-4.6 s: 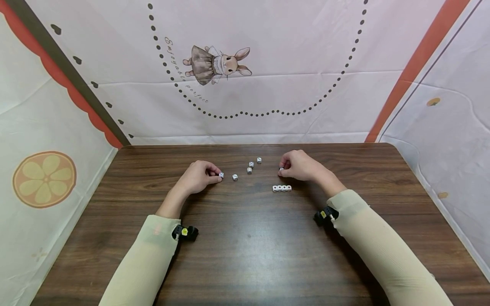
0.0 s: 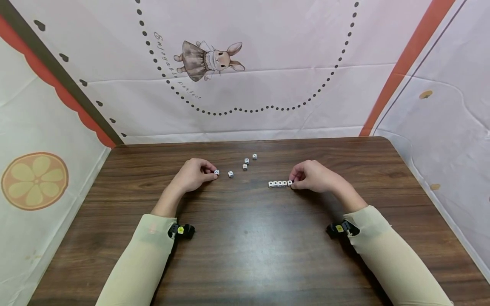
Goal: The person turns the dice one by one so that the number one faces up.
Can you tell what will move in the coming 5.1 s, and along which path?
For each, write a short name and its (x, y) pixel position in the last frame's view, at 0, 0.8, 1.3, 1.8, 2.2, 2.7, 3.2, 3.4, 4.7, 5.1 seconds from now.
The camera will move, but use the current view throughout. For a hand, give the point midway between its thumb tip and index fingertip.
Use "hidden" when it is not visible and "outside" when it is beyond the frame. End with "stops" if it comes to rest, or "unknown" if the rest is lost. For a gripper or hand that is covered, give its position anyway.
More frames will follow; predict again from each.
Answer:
small white die: hidden (216, 173) (217, 172) (217, 172) (217, 172) (217, 172) (217, 172) (217, 172) (222, 180) (221, 182)

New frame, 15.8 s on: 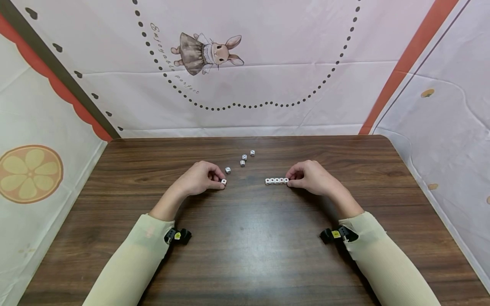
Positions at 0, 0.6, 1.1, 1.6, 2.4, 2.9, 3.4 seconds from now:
small white die: (224, 182) (223, 182) (227, 181) (239, 178) (262, 180) stops
left hand: (221, 185) (220, 185) (225, 184) (237, 182) (259, 184) stops

